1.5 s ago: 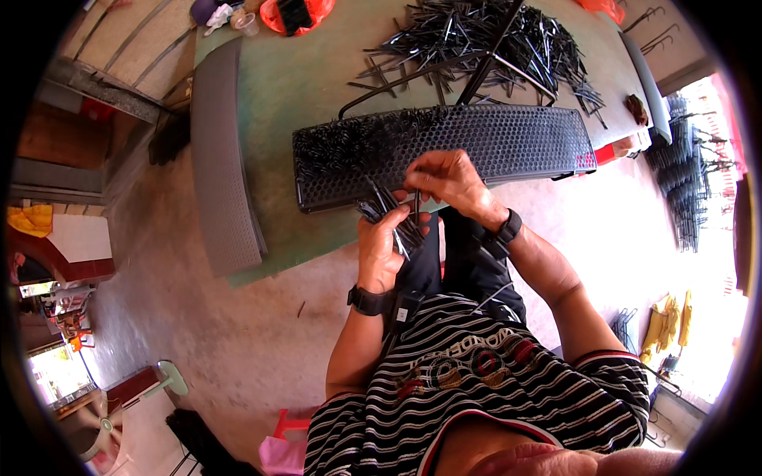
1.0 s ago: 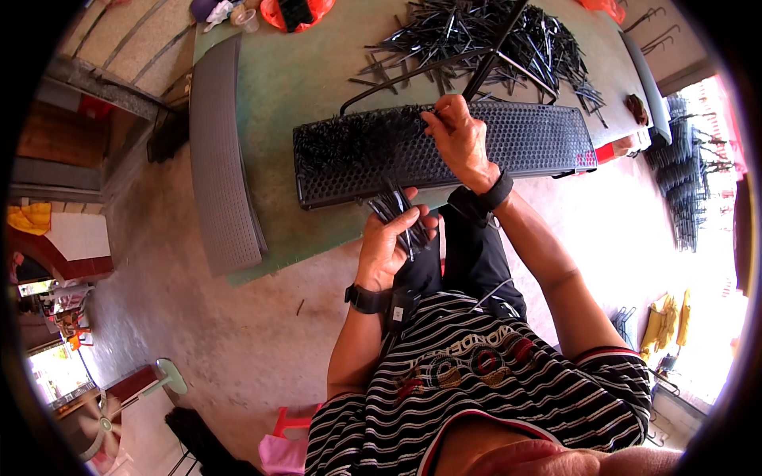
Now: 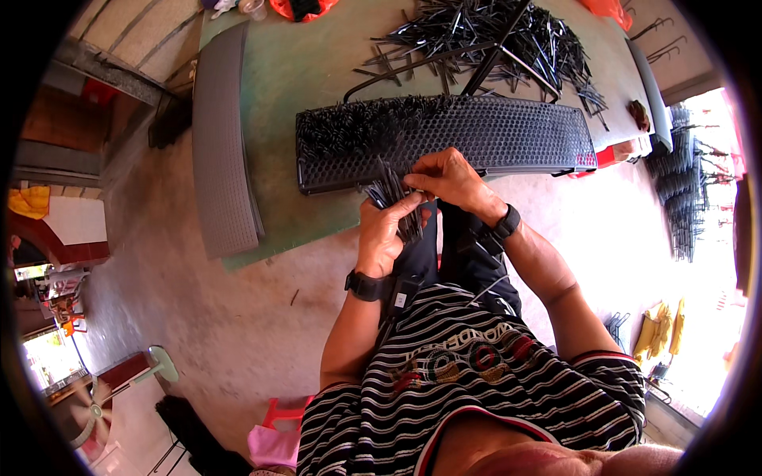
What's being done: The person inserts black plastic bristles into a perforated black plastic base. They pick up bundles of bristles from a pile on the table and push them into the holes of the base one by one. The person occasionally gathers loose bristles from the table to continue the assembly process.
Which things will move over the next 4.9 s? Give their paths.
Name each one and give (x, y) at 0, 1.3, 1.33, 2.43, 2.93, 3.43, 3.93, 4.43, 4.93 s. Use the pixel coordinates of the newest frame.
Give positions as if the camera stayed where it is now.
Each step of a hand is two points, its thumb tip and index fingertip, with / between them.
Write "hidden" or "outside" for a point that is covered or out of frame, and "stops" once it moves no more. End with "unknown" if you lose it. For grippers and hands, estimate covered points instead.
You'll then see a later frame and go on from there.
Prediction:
left hand: (419, 195)/(414, 186) (408, 196)/(402, 187) (409, 196)/(403, 186) (411, 198)/(404, 183) (412, 198)/(404, 182) (415, 201)/(402, 185) (407, 199)/(408, 190) (403, 195)/(399, 192) (400, 199)/(397, 197)
right hand: (409, 179)/(412, 183) (417, 184)/(413, 174) (418, 179)/(414, 171) (413, 165)/(410, 155) (430, 115)/(431, 99) (388, 199)/(407, 188) (405, 174)/(413, 184) (417, 160)/(414, 153) (425, 121)/(429, 105)

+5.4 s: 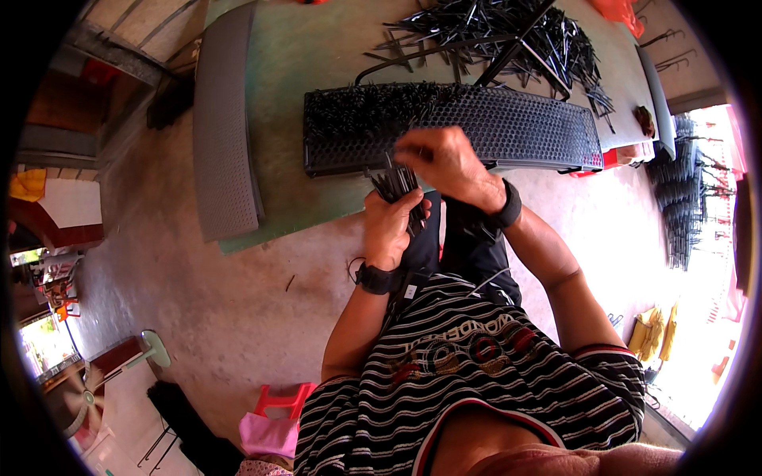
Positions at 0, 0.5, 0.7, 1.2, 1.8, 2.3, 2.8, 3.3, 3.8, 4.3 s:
bundle of black plastic bristles: (400, 190) (406, 189) (408, 190) (407, 190) (407, 188) (411, 188) (408, 188) (429, 192) (426, 194) (419, 190)
left hand: (422, 189)/(416, 186) (428, 192)/(425, 185) (428, 194)/(422, 182) (426, 194)/(420, 181) (429, 191)/(422, 182) (430, 193)/(425, 184) (427, 192)/(423, 184) (443, 204)/(443, 190) (444, 204)/(440, 193) (438, 199)/(435, 184)
right hand: (406, 155)/(403, 141) (413, 151)/(410, 146) (435, 120)/(432, 116) (445, 102)/(448, 95) (403, 154)/(415, 151) (453, 104)/(460, 93) (438, 110)/(441, 103) (426, 163)/(427, 160) (473, 93)/(468, 92) (439, 102)/(439, 98)

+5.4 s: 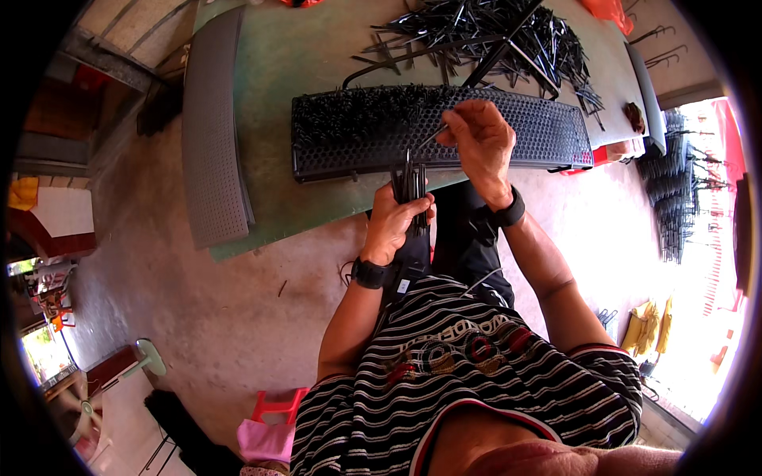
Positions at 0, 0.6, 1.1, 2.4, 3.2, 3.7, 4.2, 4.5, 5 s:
bundle of black plastic bristles: (412, 190) (395, 193) (384, 200) (352, 223) (315, 214) (301, 221) stops
left hand: (432, 197)/(426, 185) (413, 192)/(411, 186) (401, 196)/(399, 191) (327, 233)/(339, 201) (329, 198)/(330, 193) (311, 211)/(311, 201) (310, 211)/(309, 206) (311, 210)/(309, 206) (312, 207)/(312, 200)
right hand: (443, 117)/(449, 113) (410, 117)/(416, 112) (400, 119)/(407, 112) (356, 251)/(367, 255) (338, 181)/(334, 189) (325, 152)/(322, 148) (308, 135)/(305, 123) (304, 159)/(307, 149) (308, 135)/(308, 123)

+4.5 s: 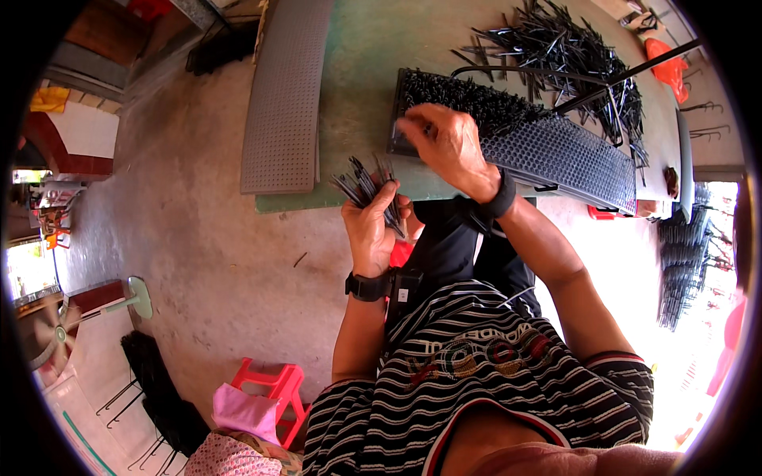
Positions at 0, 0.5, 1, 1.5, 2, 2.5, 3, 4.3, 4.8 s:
bundle of black plastic bristles: (373, 193) (375, 191) (380, 193) (382, 191) (382, 190) (392, 187) (386, 187) (393, 182) (406, 181)
single black plastic bristle: hidden hidden (399, 163) (423, 164) hidden hidden hidden hidden hidden
left hand: (392, 183)/(388, 179) (393, 181)/(392, 174) (403, 181)/(397, 177) (403, 182)/(398, 177) (400, 186)/(396, 175) (410, 182)/(409, 175) (402, 182)/(400, 178) (409, 174)/(407, 172) (425, 173)/(420, 167)
right hand: (404, 130)/(408, 121) (419, 108)/(423, 96) (403, 137)/(409, 139) (439, 128)/(434, 128) (425, 107)/(426, 100) (419, 146)/(422, 147) (434, 106)/(438, 99) (433, 113)/(436, 108) (435, 151)/(436, 156)

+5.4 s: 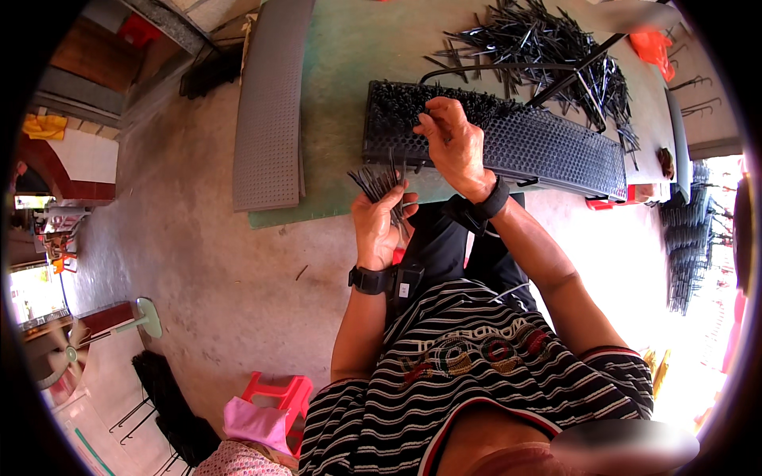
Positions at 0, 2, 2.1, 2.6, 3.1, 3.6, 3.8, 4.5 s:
bundle of black plastic bristles: (382, 188) (397, 189) (393, 187) (387, 186) (397, 185) (391, 186) (389, 187) (403, 186)
left hand: (399, 185)/(396, 176) (414, 186)/(412, 175) (409, 187)/(408, 176) (403, 186)/(400, 175) (414, 187)/(412, 176) (408, 188)/(405, 180) (411, 188)/(407, 180) (417, 190)/(417, 178)
right hand: (423, 119)/(428, 107) (441, 117)/(441, 106) (442, 113)/(446, 102) (424, 128)/(421, 118) (431, 151)/(432, 145) (435, 123)/(438, 116) (429, 131)/(434, 125) (457, 119)/(462, 110)

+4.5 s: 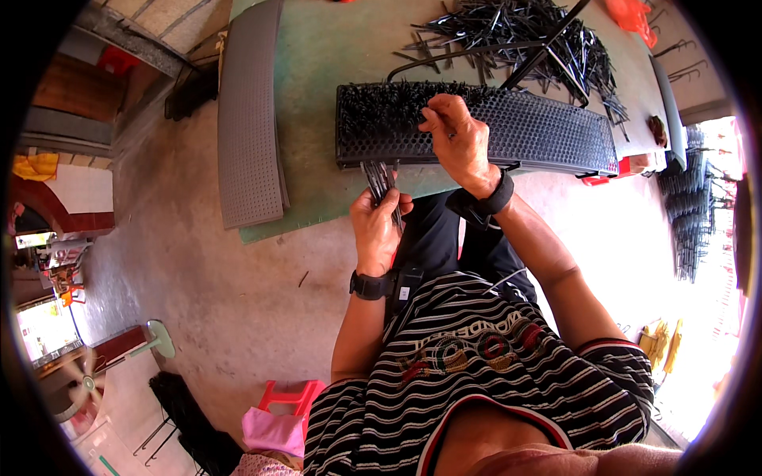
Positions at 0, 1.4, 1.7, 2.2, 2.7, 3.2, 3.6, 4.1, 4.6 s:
bundle of black plastic bristles: (382, 187) (387, 182) (384, 183) (397, 179) (397, 176) (405, 176) (403, 176) (401, 182) (415, 179)
left hand: (397, 189)/(396, 177) (398, 179)/(396, 167) (395, 180)/(396, 170) (408, 179)/(409, 173) (401, 176)/(404, 167) (414, 179)/(414, 172) (406, 178)/(412, 169) (398, 177)/(409, 166) (417, 179)/(423, 173)
right hand: (427, 113)/(431, 104) (439, 113)/(441, 102) (430, 114)/(432, 105) (415, 160)/(419, 146) (439, 119)/(445, 108) (424, 151)/(427, 148) (455, 115)/(459, 99) (436, 179)/(425, 162) (467, 147)/(468, 132)

